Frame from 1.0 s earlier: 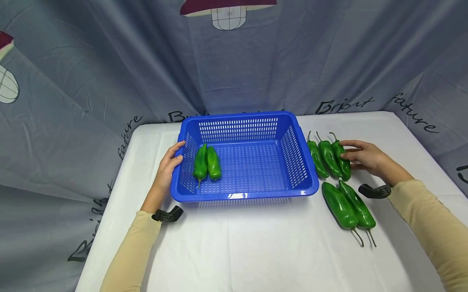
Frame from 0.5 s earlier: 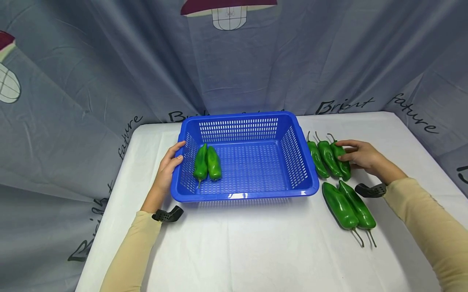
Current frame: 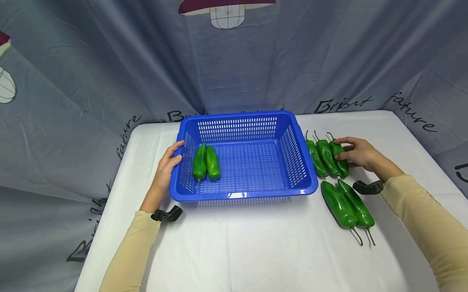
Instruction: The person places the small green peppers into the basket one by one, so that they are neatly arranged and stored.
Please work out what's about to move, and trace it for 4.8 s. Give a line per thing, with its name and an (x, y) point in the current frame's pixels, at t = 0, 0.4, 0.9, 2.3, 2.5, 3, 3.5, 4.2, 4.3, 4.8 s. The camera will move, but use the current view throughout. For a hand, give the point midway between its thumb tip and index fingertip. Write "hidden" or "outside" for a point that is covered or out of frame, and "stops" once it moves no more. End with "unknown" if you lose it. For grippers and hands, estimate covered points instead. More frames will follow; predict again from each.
small green pepper: (340, 159) (342, 151) (335, 133) (261, 136) (255, 138) (244, 144) (236, 148) (229, 157) (228, 159) (228, 162)
right hand: (342, 150) (344, 141) (337, 121) (263, 125) (257, 127) (245, 133) (237, 137) (230, 148) (230, 149) (228, 153)

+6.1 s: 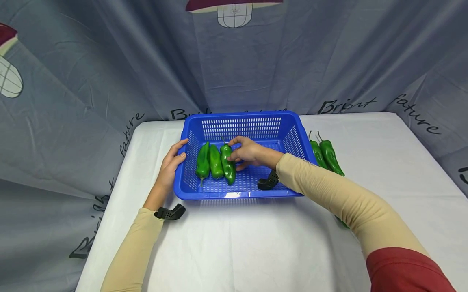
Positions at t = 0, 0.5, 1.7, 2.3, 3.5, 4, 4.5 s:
right hand: (232, 153) (243, 146) (325, 119) (343, 131) (334, 148) (331, 150) (328, 150)

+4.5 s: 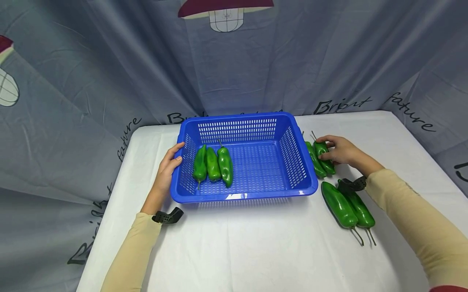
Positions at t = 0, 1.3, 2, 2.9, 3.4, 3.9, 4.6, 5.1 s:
small green pepper: (324, 158) (321, 154) (317, 134) (295, 131) (277, 140) (263, 145) (245, 154) (239, 162)
right hand: (324, 150) (326, 145) (320, 123) (294, 121) (277, 130) (263, 136) (246, 147) (240, 154)

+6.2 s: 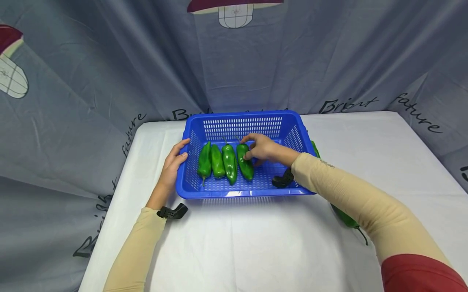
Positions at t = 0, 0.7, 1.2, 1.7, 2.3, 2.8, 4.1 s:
small green pepper: (315, 150) (315, 150) (315, 150) (315, 150) (330, 162) (329, 165) (340, 148)
right hand: (248, 149) (296, 116) (327, 124) (323, 142) (317, 146) (315, 146) (330, 133)

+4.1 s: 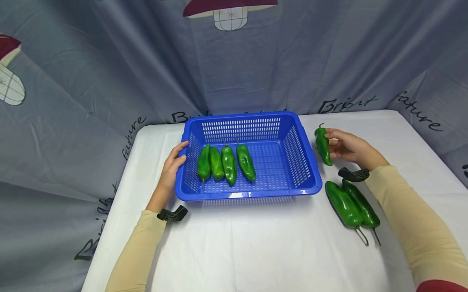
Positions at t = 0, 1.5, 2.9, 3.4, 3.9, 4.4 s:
small green pepper: (323, 146) (297, 131) (265, 146) (259, 150) (256, 159) (253, 163)
right hand: (328, 133) (295, 114) (267, 133) (261, 137) (257, 146) (254, 150)

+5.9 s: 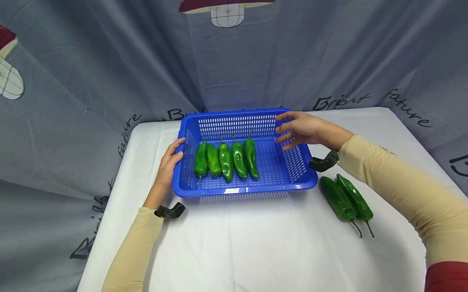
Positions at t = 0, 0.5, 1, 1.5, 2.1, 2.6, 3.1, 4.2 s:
small green pepper: (355, 198) (355, 198) (355, 198) (355, 198) (355, 198) (358, 199) (357, 199) (356, 181)
right hand: (282, 125) (322, 120) (344, 135) (364, 155) (364, 175) (356, 181) (349, 186) (357, 167)

